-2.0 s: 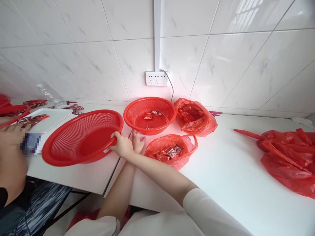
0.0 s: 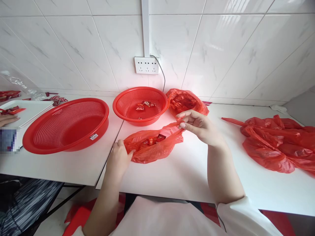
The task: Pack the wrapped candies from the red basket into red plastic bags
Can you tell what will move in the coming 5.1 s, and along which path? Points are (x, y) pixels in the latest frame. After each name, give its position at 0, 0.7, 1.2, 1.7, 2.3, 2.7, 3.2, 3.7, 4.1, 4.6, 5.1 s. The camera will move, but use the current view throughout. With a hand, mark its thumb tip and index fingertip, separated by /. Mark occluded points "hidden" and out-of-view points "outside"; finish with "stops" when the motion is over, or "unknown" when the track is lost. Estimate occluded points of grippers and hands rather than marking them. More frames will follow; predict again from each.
red plastic bag: (153, 144) (161, 130) (166, 125) (163, 126) (159, 131) (157, 128) (156, 123) (159, 125) (157, 117) (177, 122) (176, 126)
left hand: (132, 149)/(126, 144) (115, 105)/(116, 98) (142, 108)/(135, 94) (152, 116)/(155, 118) (170, 132)/(174, 120) (155, 108)/(168, 126) (157, 114)/(166, 116) (157, 111)/(164, 108) (146, 105)/(155, 101) (140, 107)/(145, 110) (153, 117)/(155, 113)
right hand: (182, 125)/(178, 118) (200, 109)/(211, 82) (197, 103)/(197, 96) (183, 115)/(183, 100) (163, 126)/(158, 127) (172, 117)/(168, 116) (167, 123)/(166, 124) (164, 111)/(158, 113) (178, 106)/(178, 115) (218, 94)/(214, 111) (182, 114)/(184, 113)

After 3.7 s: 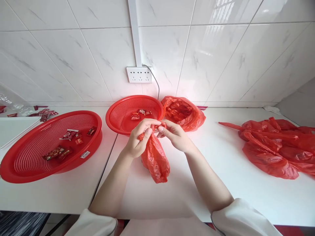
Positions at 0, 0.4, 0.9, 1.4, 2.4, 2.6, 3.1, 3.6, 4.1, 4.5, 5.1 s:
red plastic bag: (155, 156) (152, 146) (174, 147) (170, 147) (309, 140) (287, 134) (276, 136) stops
red plastic bag: hidden hidden hidden hidden hidden hidden hidden (189, 111) (181, 124) (145, 119) (159, 136)
red bag stuffed with spare bags: (183, 113) (183, 113) (183, 113) (183, 113) (183, 113) (183, 113) (183, 113) (182, 116) (185, 139) (189, 131) (203, 136)
left hand: (152, 129)/(160, 124) (140, 122)/(150, 116) (134, 123)/(140, 125) (149, 133)/(151, 127) (152, 134)/(152, 130) (152, 135)/(152, 130) (151, 137)/(153, 132) (151, 138)/(155, 134) (171, 142)/(166, 120) (138, 116)/(147, 116) (127, 133)/(135, 126)
right hand: (161, 128)/(154, 128) (175, 121)/(175, 130) (216, 105)/(213, 123) (179, 127)/(181, 125) (301, 135)/(303, 126) (271, 133)/(280, 125) (179, 114)/(178, 111) (203, 101)/(201, 111) (218, 113)/(198, 125) (180, 139)/(182, 139) (183, 131)/(184, 129)

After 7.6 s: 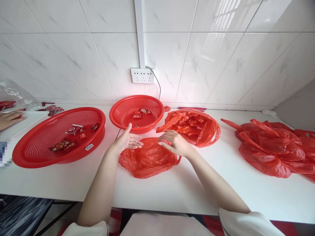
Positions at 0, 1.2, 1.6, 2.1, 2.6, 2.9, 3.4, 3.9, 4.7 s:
red plastic basket: (137, 113) (153, 105) (149, 105) (151, 104) (156, 103) (156, 103) (159, 107) stops
red plastic bag: (149, 158) (162, 168) stops
dark red candy with white ends: hidden (153, 138) (161, 138) (165, 150) (163, 163) stops
dark brown and white candy: hidden (164, 127) (164, 127) (164, 127) (166, 128) (162, 129) (167, 138) (166, 149) (159, 177)
bright red wrapped candy: hidden (153, 130) (153, 130) (153, 130) (153, 130) (153, 130) (153, 130) (153, 130) (161, 140)
left hand: (133, 125)/(142, 138) (147, 140)/(151, 136) (146, 138)/(149, 135) (146, 139)/(150, 135) (148, 140)/(151, 138) (148, 140)/(151, 139) (149, 141)/(151, 140) (149, 141)/(153, 139) (149, 141)/(154, 137)
right hand: (162, 144)/(158, 143) (155, 145)/(151, 137) (160, 138)/(160, 140) (163, 147)/(160, 147) (165, 136)/(166, 127) (160, 143)/(160, 129) (167, 140)/(162, 140) (162, 149)/(159, 150) (159, 147)/(155, 136)

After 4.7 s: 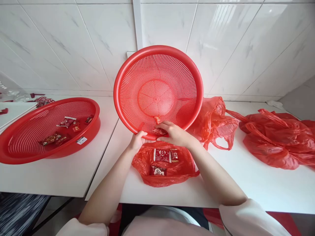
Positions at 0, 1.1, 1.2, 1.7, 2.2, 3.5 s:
red plastic basket: (158, 93) (157, 91) (158, 91) (165, 91) (148, 87) (189, 57)
bright red wrapped candy: (160, 131) (167, 137) (162, 151) (154, 158) stops
small orange-red candy: (157, 120) (157, 120) (157, 120) (159, 127) (163, 132) hidden
left hand: (148, 133)/(152, 129) (147, 132)/(150, 131) (147, 132)/(151, 130) (149, 134)/(152, 131) (142, 130)/(146, 130) (108, 128)/(92, 129)
right hand: (159, 139)/(154, 128) (163, 134)/(160, 135) (160, 139)/(160, 144) (157, 136)/(156, 124) (165, 133)/(159, 130) (201, 106)/(209, 101)

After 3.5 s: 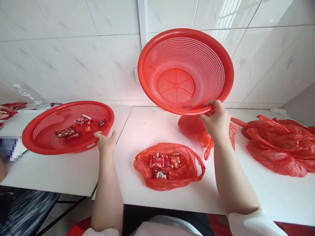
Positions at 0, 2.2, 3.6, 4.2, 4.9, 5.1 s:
red plastic basket: (69, 128) (139, 109) stops
red plastic basket: (185, 72) (73, 128) stops
red plastic bag: (166, 167) (166, 167) (166, 128) (155, 136) (161, 134) (159, 133)
left hand: (117, 131)/(103, 132) (135, 135)/(134, 135) (117, 112)/(121, 115) (163, 114)/(168, 126) (158, 131)/(164, 129) (156, 120)/(162, 120)
right hand: (199, 111)/(205, 107) (142, 152)/(136, 141) (223, 96)/(222, 91) (170, 118)/(162, 113) (170, 114)/(162, 111) (165, 117)/(158, 109)

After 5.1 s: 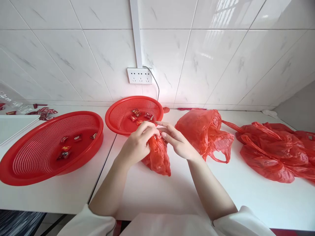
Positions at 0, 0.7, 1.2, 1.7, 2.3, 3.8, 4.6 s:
red plastic bag: (157, 154) (158, 150) (159, 150) (171, 145) (169, 160) (309, 168) (309, 168)
red bag stuffed with spare bags: (203, 131) (203, 131) (203, 131) (203, 131) (203, 131) (202, 128) (195, 125)
left hand: (153, 138)/(160, 138) (150, 133)/(147, 134) (142, 127)/(136, 135) (130, 131)/(119, 139) (146, 136)/(142, 138) (145, 136)/(143, 138) (148, 139)/(146, 141)
right hand: (162, 134)/(155, 124) (176, 132)/(174, 133) (184, 125)/(187, 135) (222, 113)/(223, 133) (171, 164)/(162, 152) (218, 135)/(221, 137) (203, 103)/(199, 104)

